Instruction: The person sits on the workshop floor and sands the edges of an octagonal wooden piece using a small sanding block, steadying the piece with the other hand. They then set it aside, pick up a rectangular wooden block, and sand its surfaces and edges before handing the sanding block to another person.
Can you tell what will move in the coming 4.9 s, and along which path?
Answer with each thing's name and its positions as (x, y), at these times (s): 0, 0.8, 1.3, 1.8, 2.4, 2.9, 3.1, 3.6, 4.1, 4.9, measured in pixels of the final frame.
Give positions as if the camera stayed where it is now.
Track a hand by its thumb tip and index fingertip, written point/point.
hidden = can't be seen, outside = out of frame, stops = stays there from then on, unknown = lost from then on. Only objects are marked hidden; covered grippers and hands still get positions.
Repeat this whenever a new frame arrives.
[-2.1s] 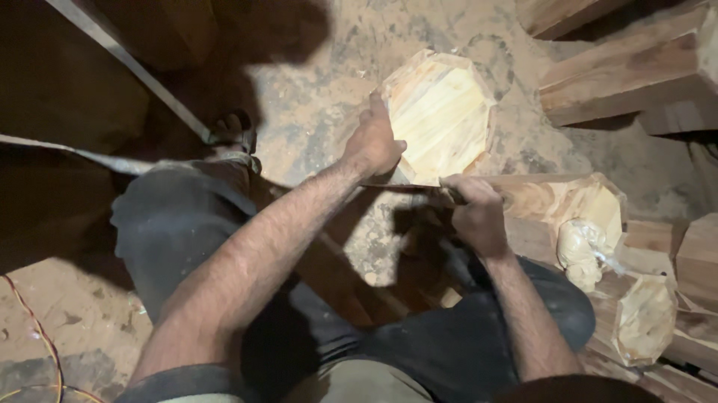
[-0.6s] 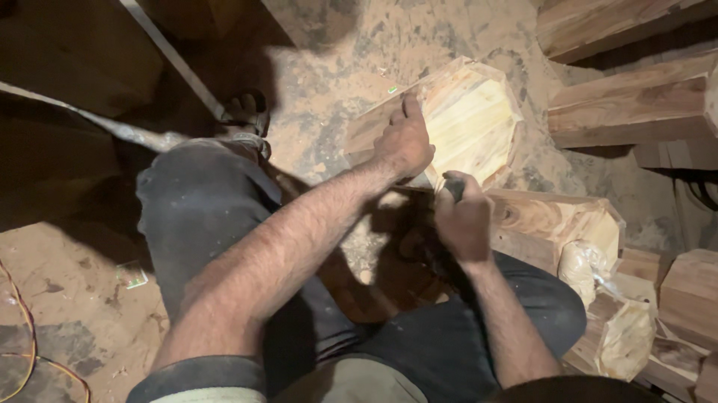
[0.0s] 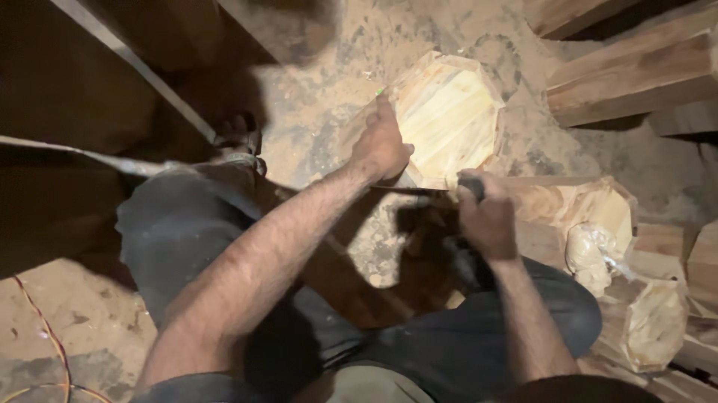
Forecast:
octagonal wooden column: (435, 121) (440, 120) (438, 123) (439, 123) (440, 123) (431, 128) (423, 132) (414, 134) (420, 138) (415, 132)
small dark scraper with putty (sanding block): (468, 186) (443, 198) (439, 185) (430, 192) (430, 198) (422, 201) (441, 197) (490, 187) (541, 177) (480, 173)
left hand: (410, 150)/(375, 93) (408, 151)/(372, 94) (404, 152)/(371, 94) (397, 142)/(372, 94) (396, 148)/(374, 97) (387, 146)/(368, 97) (378, 148)/(359, 102) (366, 149)/(346, 106) (376, 174)/(354, 131) (390, 84)/(377, 57)
right hand: (464, 186)/(468, 171) (442, 197)/(443, 177) (446, 183)/(446, 170) (427, 209)/(425, 193) (450, 210)/(427, 188) (437, 209)/(425, 192) (435, 208)/(418, 191) (414, 220)/(399, 200) (537, 178)/(535, 172) (486, 188)/(480, 161)

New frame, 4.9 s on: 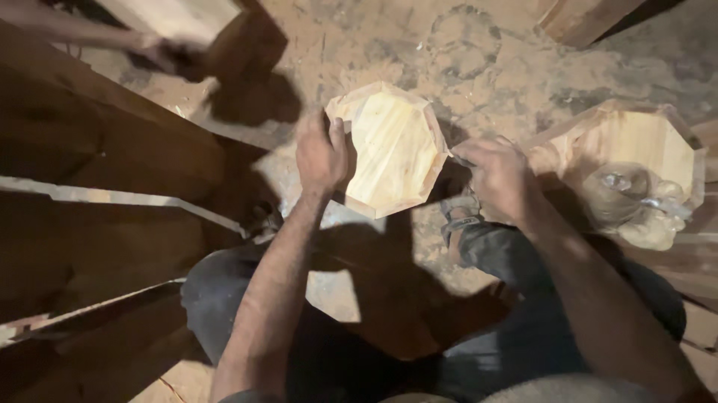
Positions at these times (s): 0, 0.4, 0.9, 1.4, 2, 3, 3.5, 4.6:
octagonal wooden column: (387, 149) (390, 148) (395, 146) (387, 149) (332, 237) (367, 201) (363, 194) (349, 177)
small dark scraper with putty (sanding block): (459, 159) (456, 168) (460, 142) (468, 133) (456, 169) (465, 176) (440, 190) (470, 174)
left hand: (339, 123)/(321, 106) (338, 121)/(329, 105) (344, 117)/(335, 106) (340, 126)/(328, 114) (242, 276)/(251, 250) (269, 236)/(297, 219) (322, 247)/(294, 241) (295, 206)/(273, 201)
right hand: (475, 170)/(452, 148) (470, 174)/(452, 156) (470, 153)/(453, 137) (470, 137)/(461, 120) (462, 175)/(447, 154) (460, 183)/(462, 180) (440, 194)/(438, 199) (476, 170)/(466, 165)

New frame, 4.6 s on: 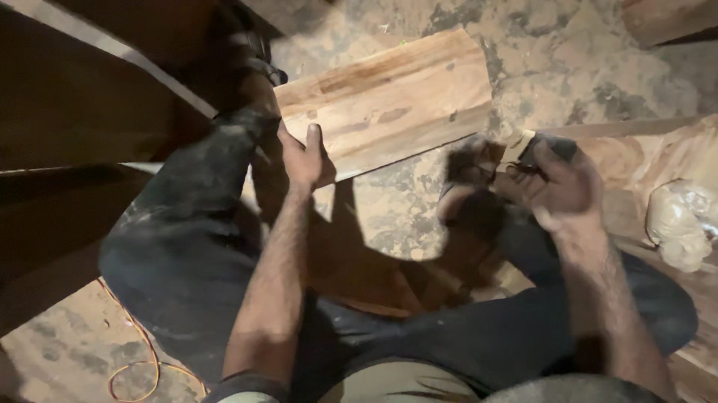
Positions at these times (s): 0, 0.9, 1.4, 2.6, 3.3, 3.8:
octagonal wooden column: (384, 106) (388, 95) (392, 93) (387, 109) (385, 109) (389, 101)
small dark scraper with putty (sanding block): (536, 149) (375, 119) (369, 118) (484, 122) (503, 124) (497, 115)
left hand: (313, 120)/(284, 105) (266, 124)/(277, 110) (275, 125)/(287, 113) (283, 143)/(311, 142) (273, 111)/(297, 121) (278, 119)/(285, 113)
right hand: (546, 147)/(535, 138) (368, 122)/(353, 105) (366, 119)/(359, 103) (486, 104)/(470, 101) (479, 128)/(488, 112) (478, 119)/(486, 104)

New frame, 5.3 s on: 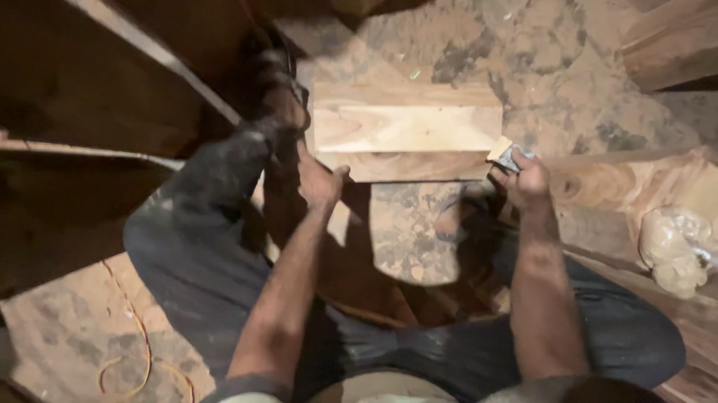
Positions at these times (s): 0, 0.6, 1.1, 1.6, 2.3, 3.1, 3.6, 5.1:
small dark scraper with putty (sanding block): (508, 156) (451, 130) (446, 132) (456, 124) (449, 143) (435, 144) (469, 122) (379, 142)
left hand: (349, 168)/(295, 140) (307, 162)/(325, 197) (309, 168)/(326, 200) (310, 166)/(327, 198) (310, 164)/(327, 196) (312, 165)/(328, 196) (314, 165)/(329, 194) (254, 103)/(266, 95)
right hand: (511, 136)/(498, 129) (442, 133)/(444, 114) (441, 135)/(436, 123) (461, 114)/(459, 110) (450, 148)/(447, 137) (438, 145)/(433, 143) (467, 117)/(466, 107) (387, 144)/(372, 134)

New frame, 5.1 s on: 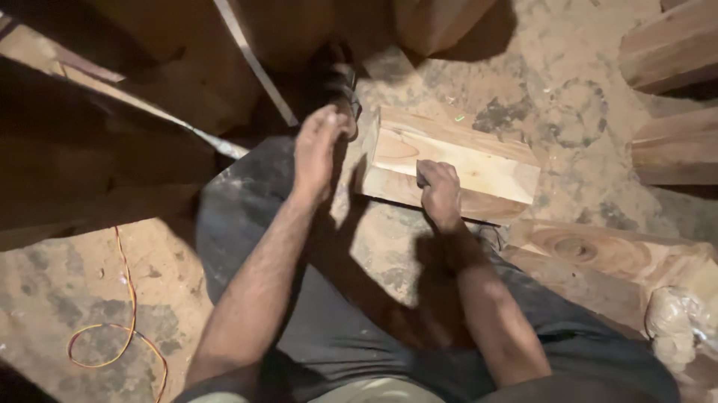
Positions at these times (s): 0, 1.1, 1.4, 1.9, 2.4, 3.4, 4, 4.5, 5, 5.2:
octagonal wooden column: (451, 163) (449, 170) (442, 171) (437, 171) (435, 173) (445, 178) stops
small dark scraper with putty (sanding block): (422, 174) (543, 207) (520, 189) (522, 194) (526, 184) (509, 222) (525, 219) (544, 219) (537, 233) (492, 241)
left hand: (332, 112)/(340, 107) (385, 163)/(378, 160) (374, 171)/(349, 148) (374, 183)/(352, 151) (375, 182)/(351, 151) (385, 200)/(365, 176) (378, 183)/(358, 157) (378, 183)/(358, 158) (376, 171)/(357, 145) (375, 169)/(355, 154)
right hand: (429, 177)/(417, 165) (539, 194)/(540, 189) (528, 195)/(520, 177) (524, 190)/(520, 183) (533, 185)/(529, 176) (507, 207)/(505, 216) (526, 204)/(513, 197) (551, 210)/(543, 205) (539, 227)/(528, 225) (492, 237)/(488, 240)

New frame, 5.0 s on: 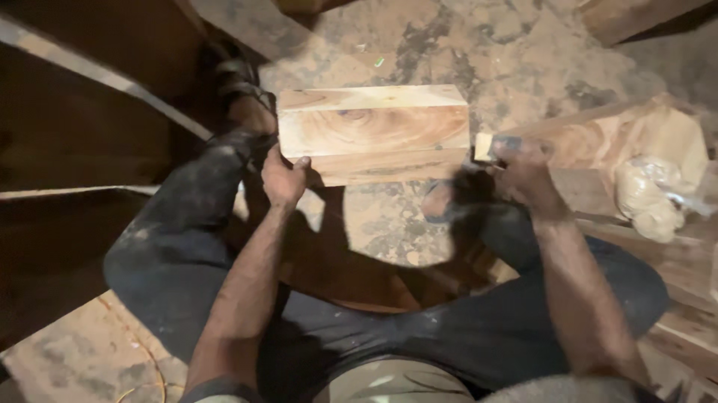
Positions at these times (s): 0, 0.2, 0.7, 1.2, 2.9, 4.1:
octagonal wooden column: (374, 134) (373, 134) (374, 112) (375, 96) hidden (356, 126)
small dark scraper with putty (sanding block): (495, 147) (457, 172) (466, 141) (468, 136) hidden outside
left hand: (310, 152)/(281, 134) (307, 151)/(284, 143) (283, 109)/(289, 114) (298, 128)/(291, 102) unknown
right hand: (494, 140)/(484, 142) (455, 168)/(454, 172) (454, 151)/(453, 136) (455, 150)/(455, 135) (423, 52)/(415, 49) outside

